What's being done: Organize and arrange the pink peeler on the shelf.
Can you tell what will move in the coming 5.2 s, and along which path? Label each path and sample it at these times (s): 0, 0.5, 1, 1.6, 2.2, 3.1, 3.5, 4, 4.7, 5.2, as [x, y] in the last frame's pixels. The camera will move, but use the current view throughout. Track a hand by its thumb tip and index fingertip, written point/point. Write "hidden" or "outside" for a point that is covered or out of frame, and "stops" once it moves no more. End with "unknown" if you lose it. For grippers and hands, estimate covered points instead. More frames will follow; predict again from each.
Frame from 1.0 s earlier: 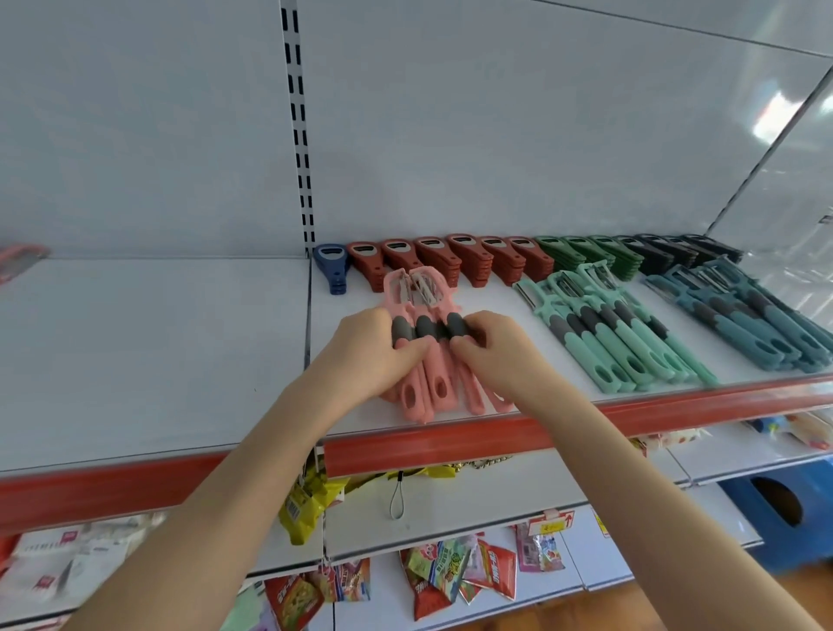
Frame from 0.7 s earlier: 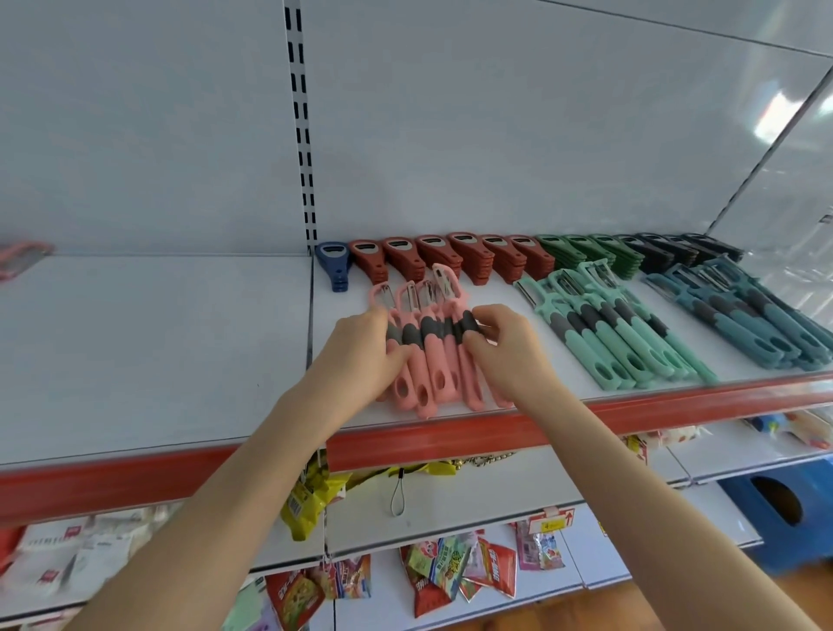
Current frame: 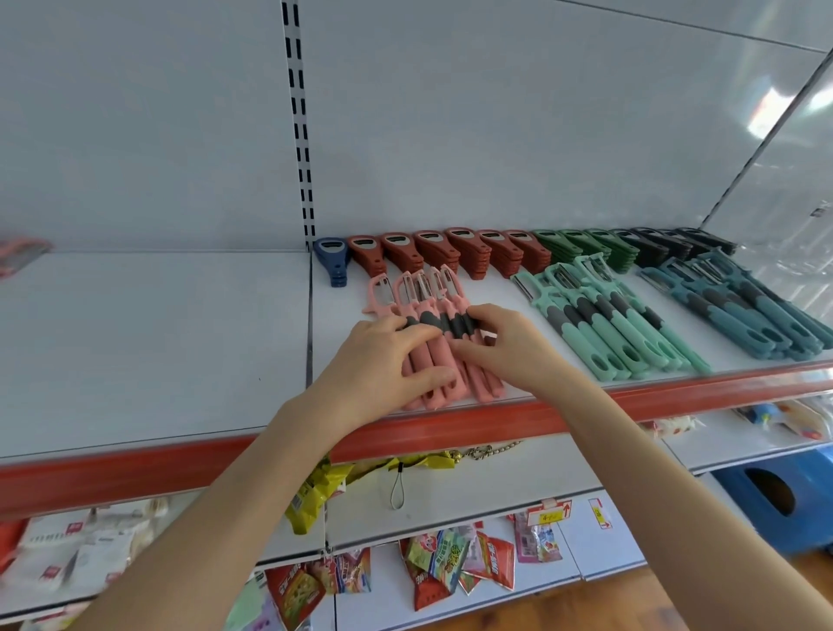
pair of pink peelers: hidden hidden outside outside outside outside outside [157, 270] [402, 260] [376, 260]
pair of pink peelers: hidden hidden outside outside outside [46, 288] [73, 265] [194, 254] [500, 251] [467, 304]
left hand: [455, 367]/[446, 317] [444, 353]/[437, 312] [370, 327]/[353, 295] [21, 356]/[23, 323] outside outside outside [41, 264]/[69, 273] [416, 274]/[407, 244] [396, 267]/[382, 243]
right hand: [445, 335]/[455, 332] [453, 325]/[461, 323] [405, 275]/[405, 261] [116, 281]/[142, 257] outside [8, 302]/[4, 290] [25, 275]/[21, 281] [133, 252]/[128, 245] [478, 247]/[479, 266] [459, 308]/[463, 316]

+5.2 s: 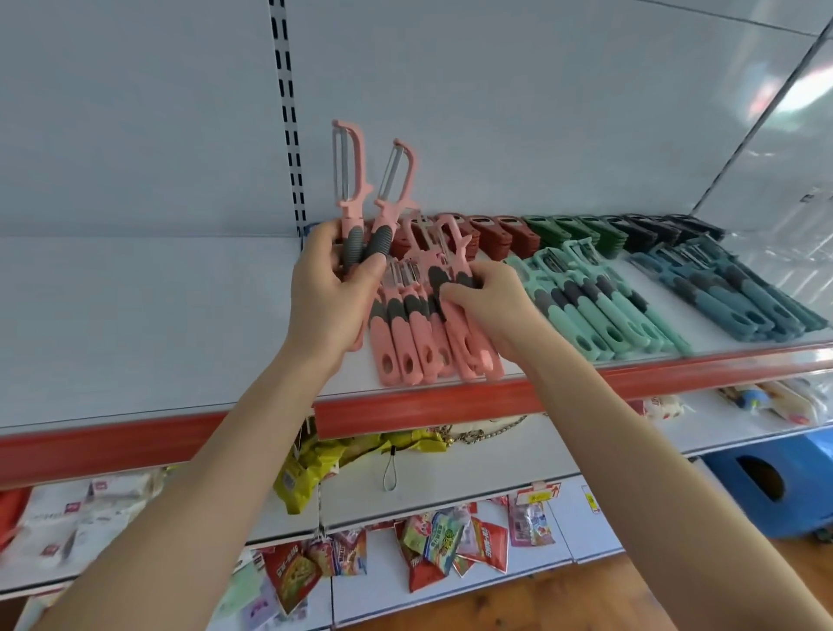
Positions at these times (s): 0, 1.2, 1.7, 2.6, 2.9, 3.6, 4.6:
pair of pink peelers: [364, 243] [315, 242] [348, 262] [383, 305] [386, 304] [389, 305] [462, 323]
pair of pink peelers: [454, 286] [438, 304] [444, 307] [441, 306] [442, 305] [442, 303] [450, 310]
left hand: [381, 246]/[366, 222] [341, 246]/[317, 222] [368, 260]/[353, 249] [429, 373]/[422, 294] [426, 366]/[419, 295] [425, 379]/[418, 299] [453, 322]/[436, 294]
right hand: [445, 289]/[449, 296] [425, 303]/[440, 322] [428, 284]/[447, 283] [434, 326]/[440, 288] [441, 335]/[443, 307] [440, 302]/[443, 268] [490, 306]/[474, 278]

